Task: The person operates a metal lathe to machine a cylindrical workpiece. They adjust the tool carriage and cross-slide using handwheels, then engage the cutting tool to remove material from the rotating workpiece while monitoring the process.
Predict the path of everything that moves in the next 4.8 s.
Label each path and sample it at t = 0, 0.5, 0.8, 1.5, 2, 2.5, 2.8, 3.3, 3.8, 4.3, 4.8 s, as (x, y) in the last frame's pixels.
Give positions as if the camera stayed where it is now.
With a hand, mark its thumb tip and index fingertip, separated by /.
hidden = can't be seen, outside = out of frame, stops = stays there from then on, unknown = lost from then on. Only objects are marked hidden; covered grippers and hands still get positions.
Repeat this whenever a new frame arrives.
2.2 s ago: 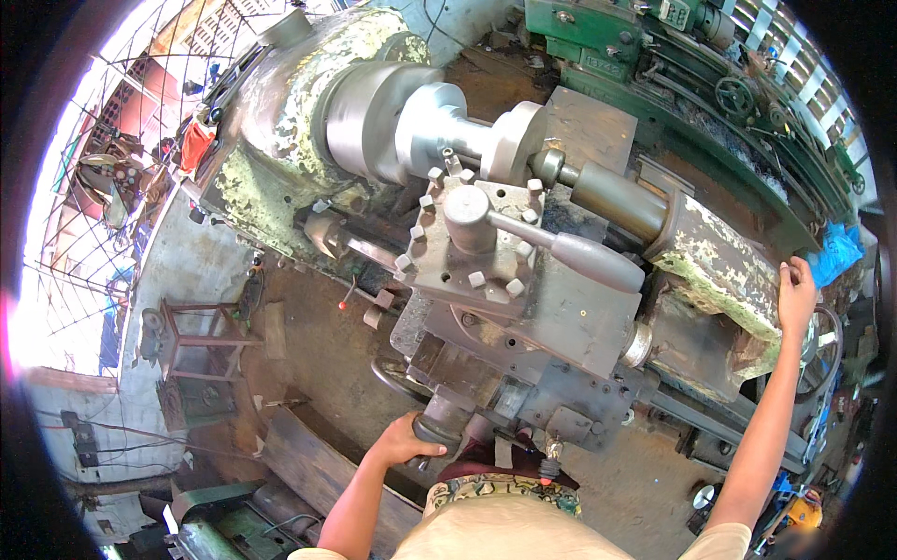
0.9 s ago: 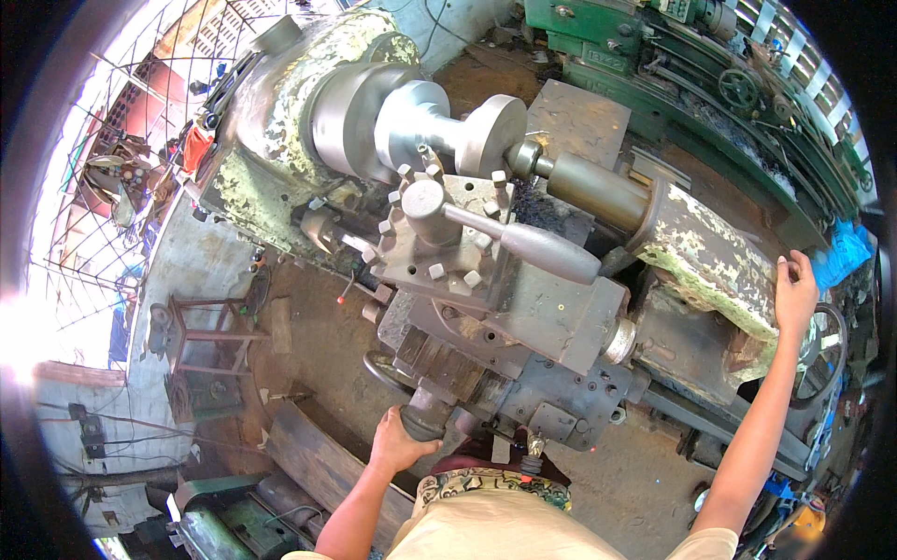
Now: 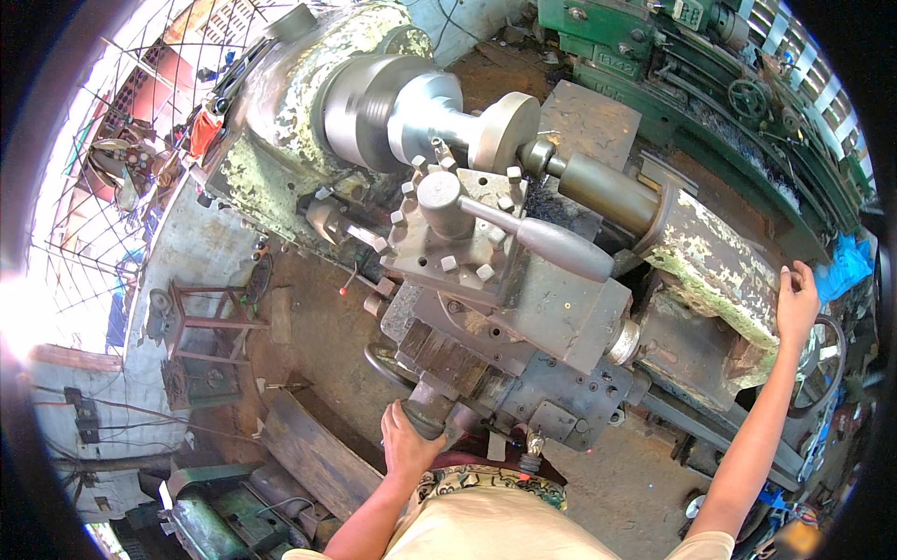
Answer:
left hand: (444, 437)/(395, 402) (420, 433)/(421, 406) (426, 437)/(416, 407) (436, 438)/(403, 403) (440, 438)/(396, 401) (443, 437)/(395, 401) (429, 438)/(405, 402) (423, 435)/(415, 406) (431, 438)/(404, 401) (436, 437)/(400, 399) (438, 437)/(396, 399)

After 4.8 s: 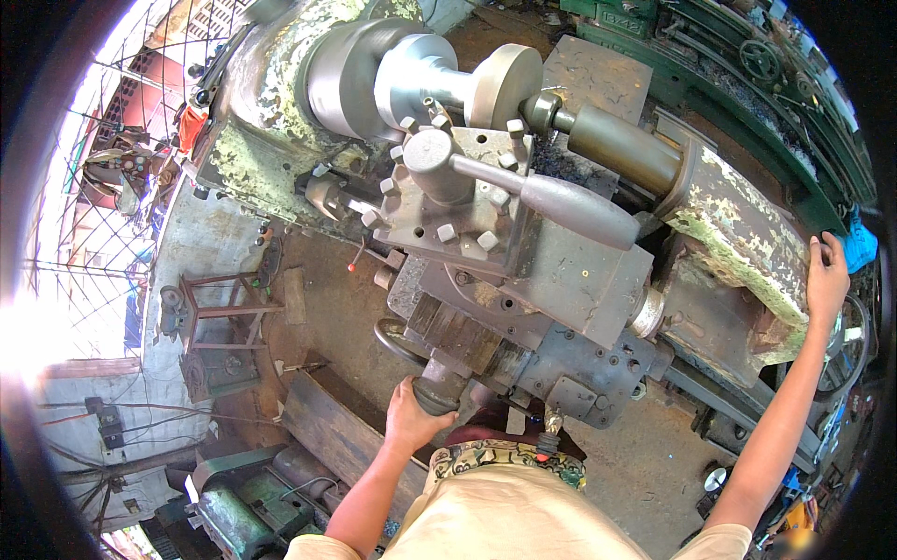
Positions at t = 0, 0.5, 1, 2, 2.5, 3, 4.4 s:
small cross-slide handwheel with dial: (436, 395) (436, 395) (437, 395) (437, 395) (432, 401) (443, 406) (457, 408)
left hand: (453, 416)/(409, 377) (455, 415)/(406, 378) (456, 414)/(407, 379) (458, 413)/(407, 380) (421, 447)/(414, 416) (461, 442)/(461, 442) (412, 339)/(378, 332)

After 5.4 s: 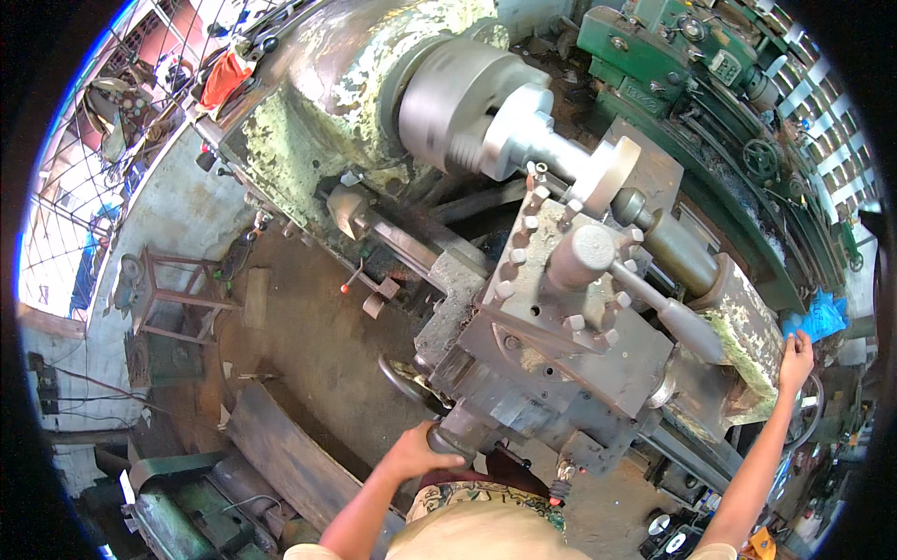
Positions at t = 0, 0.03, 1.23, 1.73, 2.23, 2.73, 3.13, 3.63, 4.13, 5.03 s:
small cross-slide handwheel with dial: (453, 442) (453, 442) (434, 445) stops
left hand: (460, 455)/(445, 429) (464, 460)/(439, 427) (444, 454)/(442, 429) (438, 461)/(422, 423) (460, 464)/(416, 424) (444, 463)/(433, 428) (440, 464)/(418, 423) (455, 465)/(422, 424) (442, 461)/(435, 428) (456, 464)/(420, 421)

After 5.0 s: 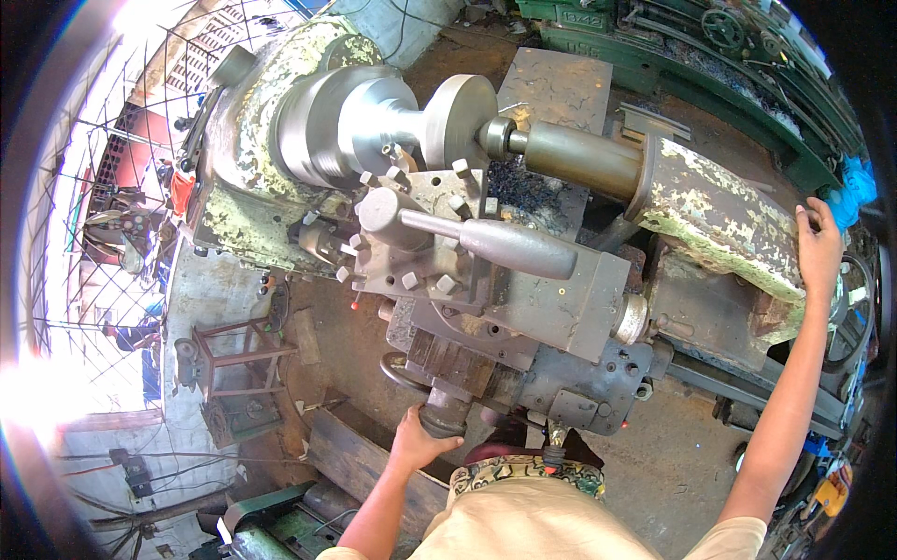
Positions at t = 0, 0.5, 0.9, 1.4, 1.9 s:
left hand: (457, 441)/(422, 406) (442, 439)/(440, 408) (448, 439)/(437, 408) (453, 439)/(429, 408) (458, 439)/(421, 407)

